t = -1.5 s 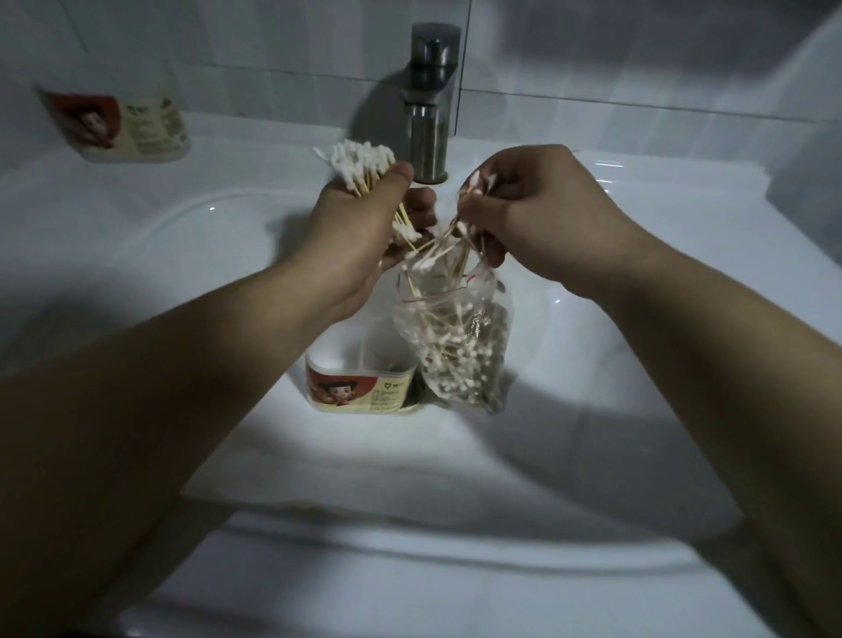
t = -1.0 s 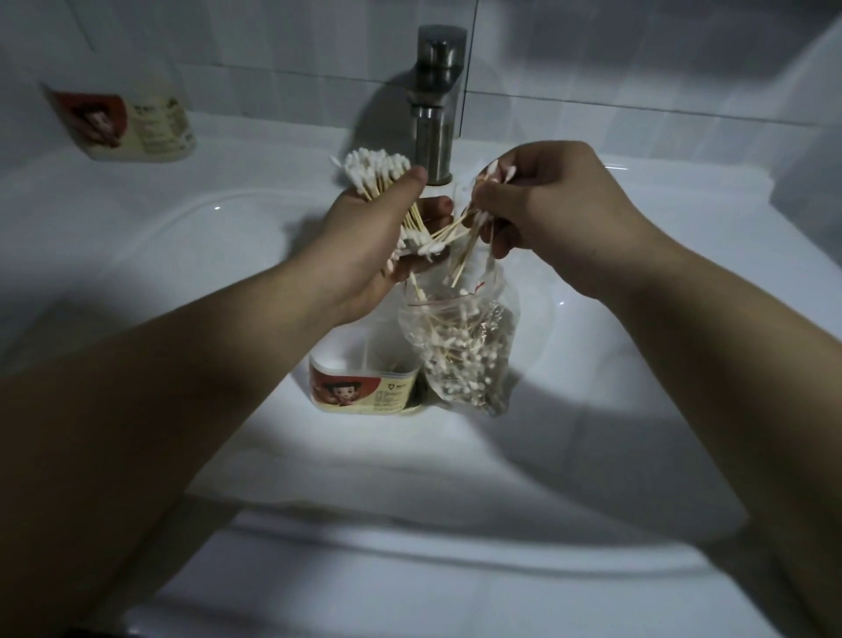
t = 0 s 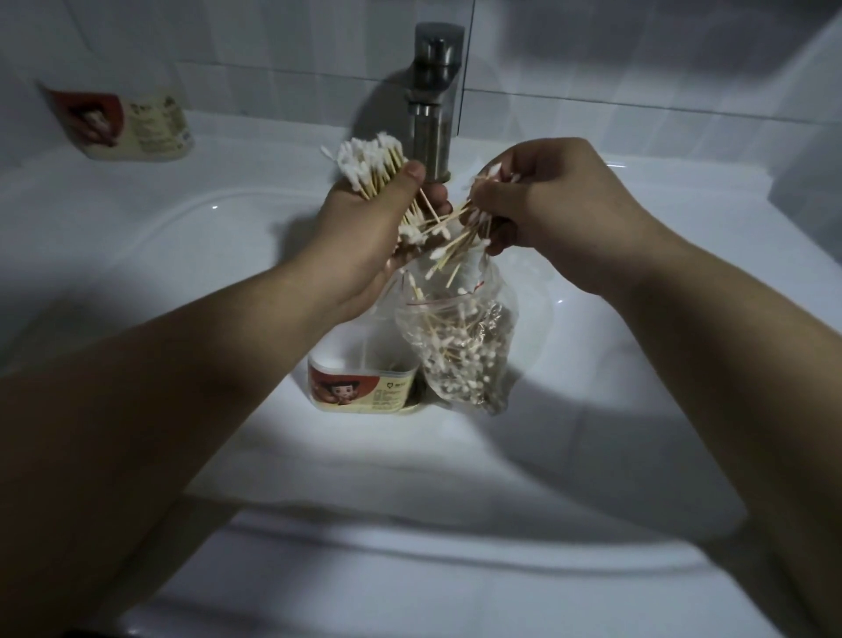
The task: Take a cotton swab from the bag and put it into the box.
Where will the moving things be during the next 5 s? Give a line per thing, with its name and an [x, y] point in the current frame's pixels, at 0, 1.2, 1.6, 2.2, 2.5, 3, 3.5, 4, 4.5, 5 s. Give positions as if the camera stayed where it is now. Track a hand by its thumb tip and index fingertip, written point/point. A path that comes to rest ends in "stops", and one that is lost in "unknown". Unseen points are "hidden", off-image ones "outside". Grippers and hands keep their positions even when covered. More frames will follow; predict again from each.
large bundle of cotton swabs: [388, 188] [409, 205] [419, 208] [401, 192] [400, 193] [422, 204] [427, 210] [426, 220] [413, 217] [412, 215]
left hand: [415, 171]/[428, 180] [461, 231]/[456, 218] [465, 229]/[464, 218] [437, 199]/[434, 201] [434, 188]/[443, 186] [461, 222]/[464, 224] [465, 229]/[468, 230] [464, 236]/[464, 240] [454, 221]/[470, 210] [453, 252]/[474, 225]
right hand: [476, 189]/[477, 200] [492, 162]/[486, 164] [502, 150]/[496, 153] [551, 116]/[539, 120] [482, 179]/[479, 184] [473, 179]/[476, 159] [472, 178]/[473, 170] [471, 189]/[461, 175] [406, 307]/[412, 169] [412, 285]/[426, 132]

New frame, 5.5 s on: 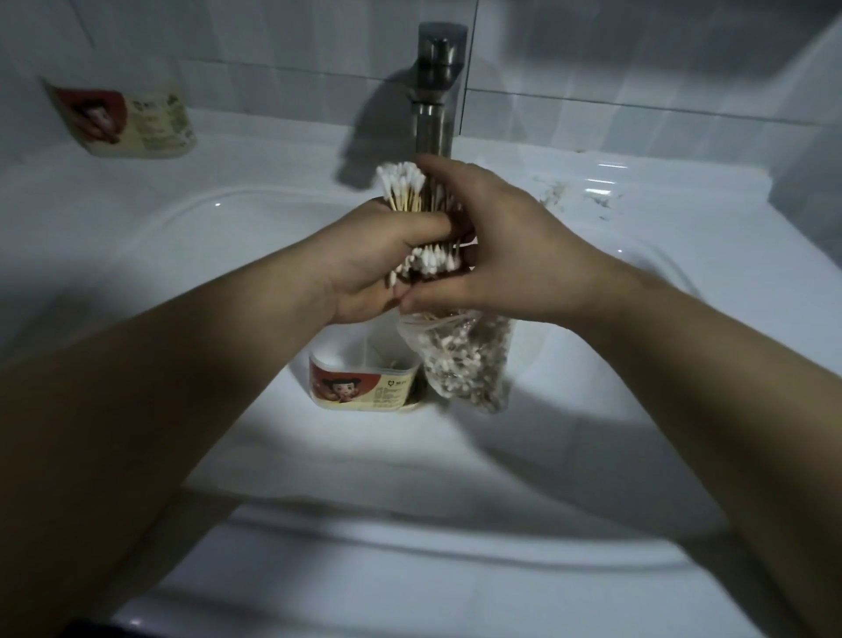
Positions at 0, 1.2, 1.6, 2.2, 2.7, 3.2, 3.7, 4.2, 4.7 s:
large bundle of cotton swabs: [418, 217] [374, 195] [381, 195] [397, 204] [406, 213] [409, 213] [411, 213] [421, 225] [417, 220]
left hand: [457, 238]/[477, 221] [418, 180]/[407, 179] [432, 179]/[427, 186] [436, 193]/[435, 195] [447, 215]/[448, 207] [454, 218]/[470, 209] [453, 219]/[455, 216] [462, 244]/[467, 226] [453, 225]/[453, 225]
right hand: [407, 296]/[416, 157] [447, 250]/[428, 247] [433, 335]/[417, 324] [447, 234]/[452, 245] [478, 179]/[480, 206] [486, 173]/[487, 187] [497, 165]/[495, 174] [475, 195]/[479, 200] [511, 168]/[511, 174]

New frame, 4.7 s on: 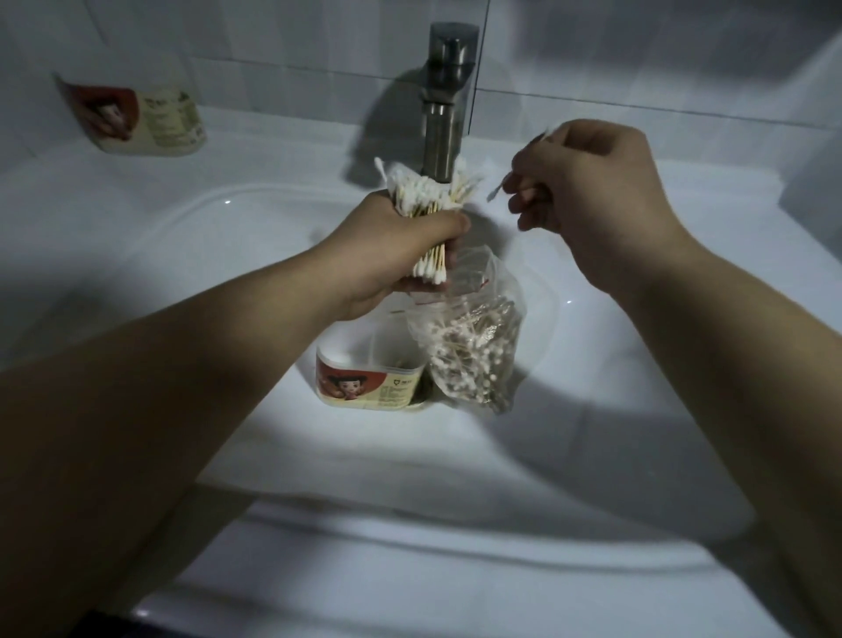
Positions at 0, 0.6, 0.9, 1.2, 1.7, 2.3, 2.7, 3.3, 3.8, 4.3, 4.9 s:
large bundle of cotton swabs: [426, 220] [429, 226] [425, 226] [404, 205] [415, 216] [420, 221] [422, 219] [438, 233] [425, 232] [431, 228] [426, 233]
left hand: [462, 225]/[462, 225] [467, 233]/[471, 232] [459, 226]/[466, 218] [435, 201]/[436, 194] [453, 216]/[453, 211] [457, 229]/[459, 220] [464, 222]/[466, 212] [476, 256]/[480, 237] [460, 246]/[466, 240] [466, 242]/[470, 235] [460, 242]/[477, 226]
right hand: [522, 168]/[522, 175] [474, 187]/[463, 130] [483, 206]/[444, 161] [448, 288]/[438, 276] [480, 313]/[458, 332] [477, 259]/[472, 250] [490, 212]/[485, 208] [483, 198]/[483, 189] [537, 142]/[535, 131] [477, 184]/[487, 148] [467, 235]/[433, 156]

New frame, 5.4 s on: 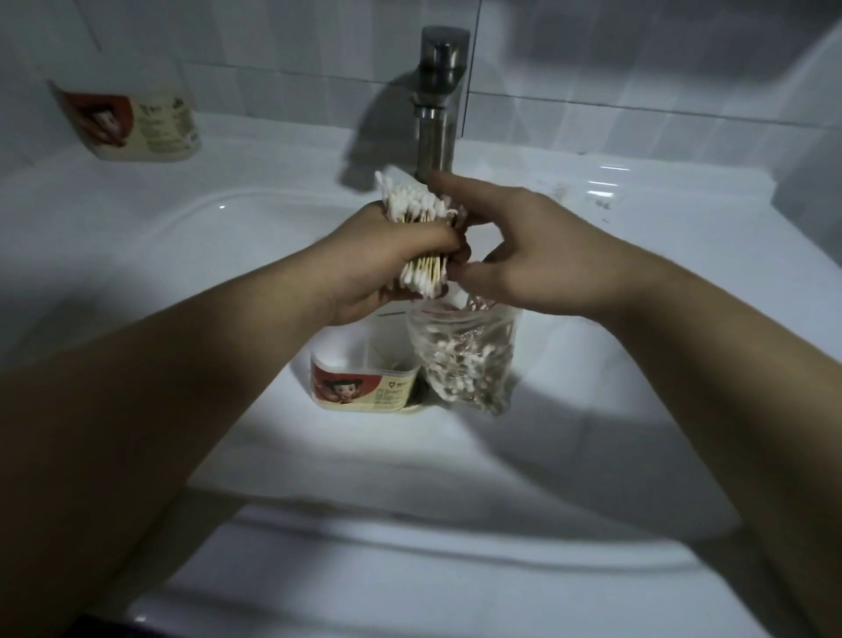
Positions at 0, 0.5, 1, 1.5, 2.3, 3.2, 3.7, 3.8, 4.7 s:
large bundle of cotton swabs: [421, 234] [414, 223] [409, 219] [396, 202] [411, 220] [419, 225] [420, 228] [420, 228] [458, 259]
left hand: [454, 246]/[472, 232] [453, 228]/[464, 209] [447, 225]/[451, 208] [431, 208]/[431, 190] [445, 233]/[458, 217] [456, 234]/[460, 224] [456, 243]/[465, 229] [454, 248]/[463, 236] [488, 295]/[503, 250]
right hand: [446, 272]/[429, 165] [427, 288]/[429, 148] [447, 329]/[434, 335] [472, 263]/[466, 275] [476, 206]/[471, 216] [464, 211]/[470, 188] [459, 194]/[454, 222] [458, 189]/[450, 198] [416, 212]/[428, 219]

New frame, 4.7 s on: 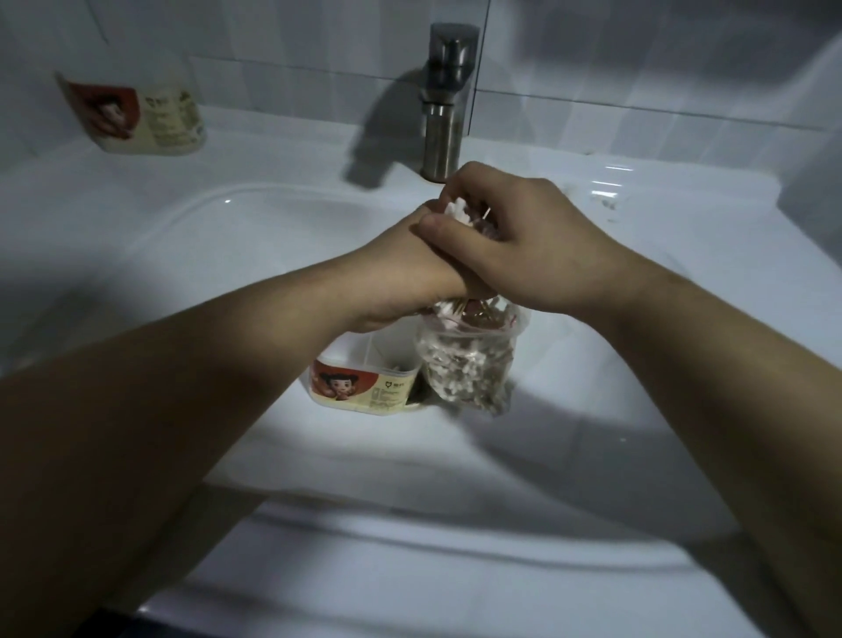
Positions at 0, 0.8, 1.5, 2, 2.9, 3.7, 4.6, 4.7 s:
large bundle of cotton swabs: [464, 257] [460, 219] [422, 202] [362, 217] [380, 341] [387, 365] [387, 349] [386, 351]
left hand: [494, 294]/[510, 249] [418, 141]/[470, 169] [383, 128]/[451, 153] [317, 171]/[355, 195] [321, 313]/[326, 258] [330, 322]/[340, 262] [340, 301]/[369, 273] [347, 310]/[377, 288]
right hand: [424, 209]/[436, 216] [474, 164]/[461, 186] [429, 159]/[431, 183] [379, 158]/[390, 197] [372, 289]/[392, 292] [372, 310]/[398, 308] [417, 318]/[386, 306] [416, 324]/[388, 312]

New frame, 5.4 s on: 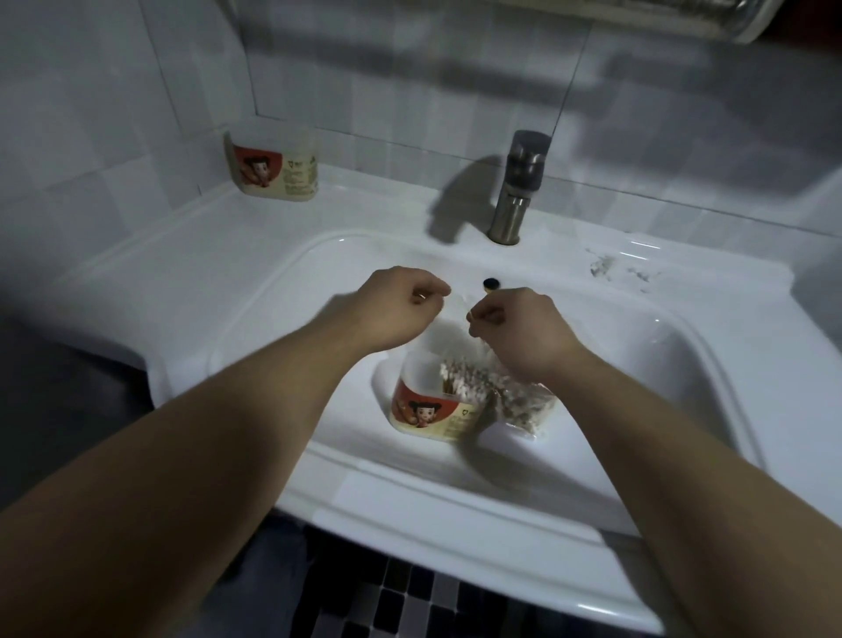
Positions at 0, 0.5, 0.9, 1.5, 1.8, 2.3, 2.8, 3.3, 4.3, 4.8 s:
single cotton swab: [432, 293] [467, 279] [516, 246] [514, 264] [520, 270] [519, 275] [522, 292] [518, 291] [519, 285] [527, 285]
small bunch of cotton swabs: hidden hidden hidden hidden hidden hidden [533, 327] [528, 343] [534, 309] [537, 295]
left hand: [441, 296]/[452, 291] [462, 262]/[482, 267] [510, 258]/[535, 252] [504, 271]/[525, 271] [511, 275]/[531, 276] [511, 277]/[530, 285] [516, 285]/[524, 301] [510, 288]/[525, 303] [509, 282]/[518, 292] [519, 281]/[536, 300]
right hand: [477, 318]/[469, 321] [527, 300]/[515, 314] [520, 347]/[523, 354] [525, 355]/[543, 365] [517, 350]/[525, 368] [521, 339]/[514, 342] [528, 335]/[523, 325] [519, 354]/[513, 350] [537, 304]/[539, 316] [537, 291]/[543, 300]

